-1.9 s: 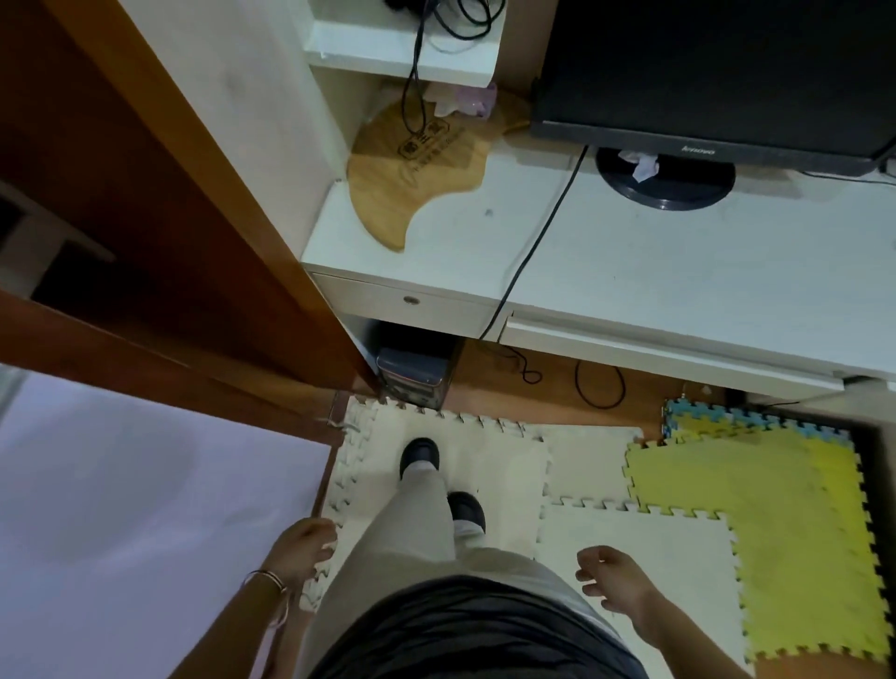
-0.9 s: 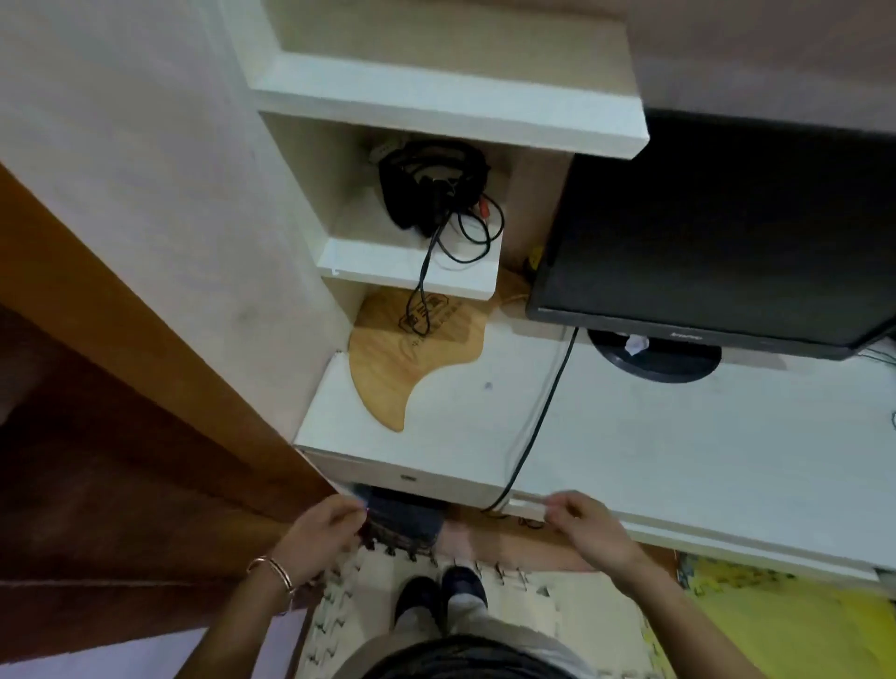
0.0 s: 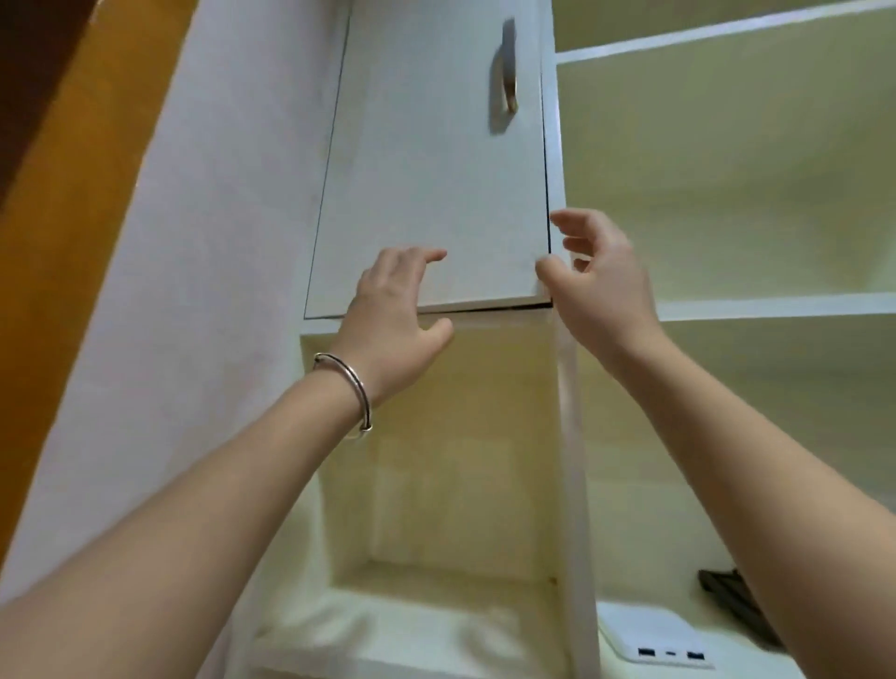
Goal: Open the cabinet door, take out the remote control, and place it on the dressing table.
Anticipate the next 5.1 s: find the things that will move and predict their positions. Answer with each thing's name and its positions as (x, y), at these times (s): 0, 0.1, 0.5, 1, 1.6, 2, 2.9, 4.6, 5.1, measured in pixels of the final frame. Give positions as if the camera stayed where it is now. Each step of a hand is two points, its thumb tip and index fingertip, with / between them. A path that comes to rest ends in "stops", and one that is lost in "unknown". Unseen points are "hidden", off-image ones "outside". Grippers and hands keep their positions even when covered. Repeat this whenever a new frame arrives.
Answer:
white cabinet door with metal handle: (434, 147) (434, 147) (425, 110) outside outside outside hidden hidden hidden
left hand: (451, 315)/(446, 253) (466, 305)/(462, 240) (498, 278)/(501, 196) (420, 206)/(448, 111) (132, 106)/(67, 38) (120, 117)/(74, 39) unknown
right hand: (544, 251)/(547, 206) (542, 224)/(552, 179) (529, 184)/(527, 140) (487, 27)/outside (190, 171)/(218, 138) (191, 176)/(218, 151) unknown

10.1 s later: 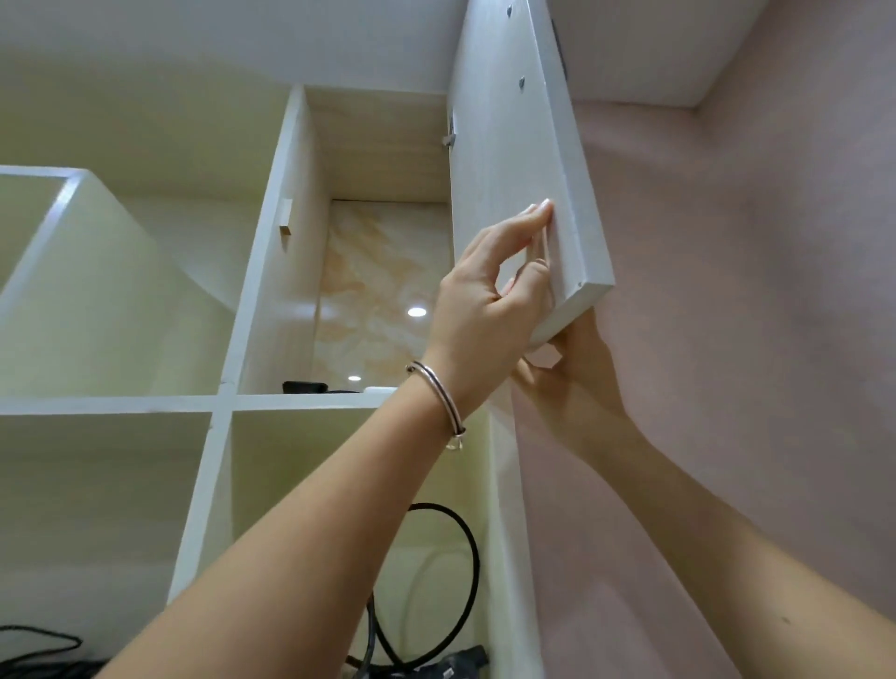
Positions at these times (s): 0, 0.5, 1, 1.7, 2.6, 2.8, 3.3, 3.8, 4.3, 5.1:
white cabinet door with metal handle: (515, 154) (470, 262) (470, 262) (470, 262) (470, 262) (470, 262) (470, 262) (470, 262) hidden hidden
wide black remote with colored buttons: (304, 386) (304, 386) (304, 386) (296, 386) (238, 313) (225, 311) (195, 311) (121, 322) hidden hidden
slim black remote: (342, 391) (342, 391) hidden hidden hidden (356, 387) (351, 360) (345, 330) outside hidden
left hand: (535, 258)/(549, 195) (282, 368)/(300, 374) (291, 359)/(313, 348) (324, 386)/(317, 387) (260, 345)/(237, 283) (256, 342)/(222, 287) (242, 334)/(192, 294) (173, 344)/(133, 303) outside unknown

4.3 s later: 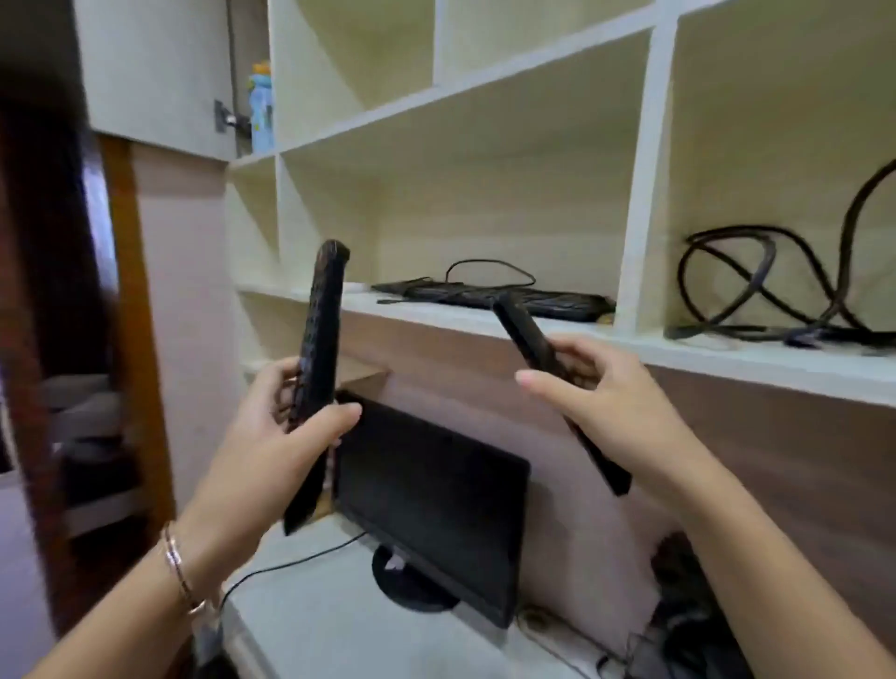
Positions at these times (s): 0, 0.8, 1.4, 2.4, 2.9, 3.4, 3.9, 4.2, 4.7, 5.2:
slim black remote: (563, 395) outside hidden hidden hidden hidden hidden hidden hidden hidden

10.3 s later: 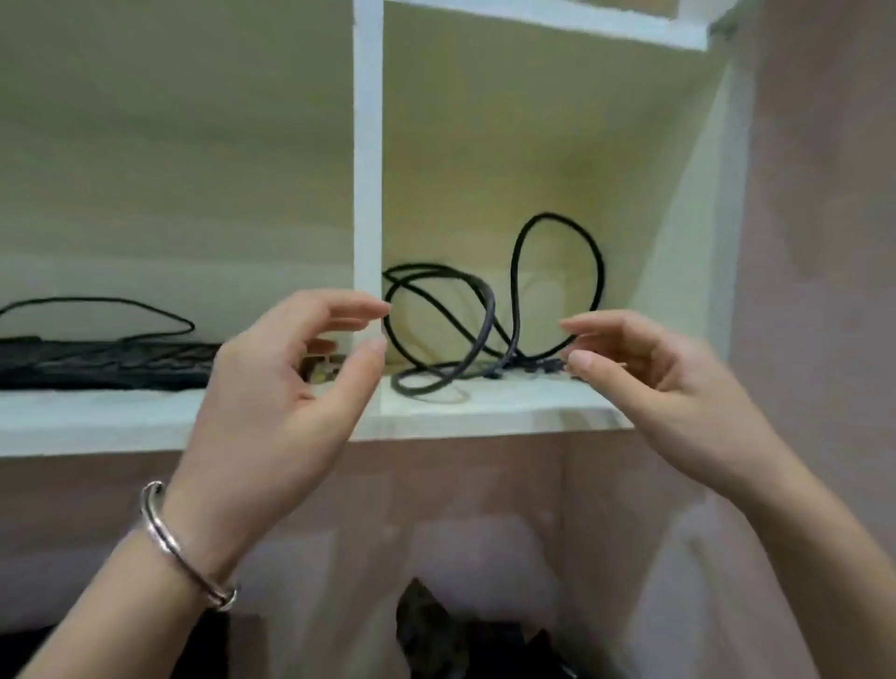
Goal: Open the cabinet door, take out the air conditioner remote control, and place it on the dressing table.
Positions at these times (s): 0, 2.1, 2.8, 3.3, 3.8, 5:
left hand: (388, 343)/(409, 320) outside outside unknown
right hand: (566, 356)/(554, 337) outside outside unknown

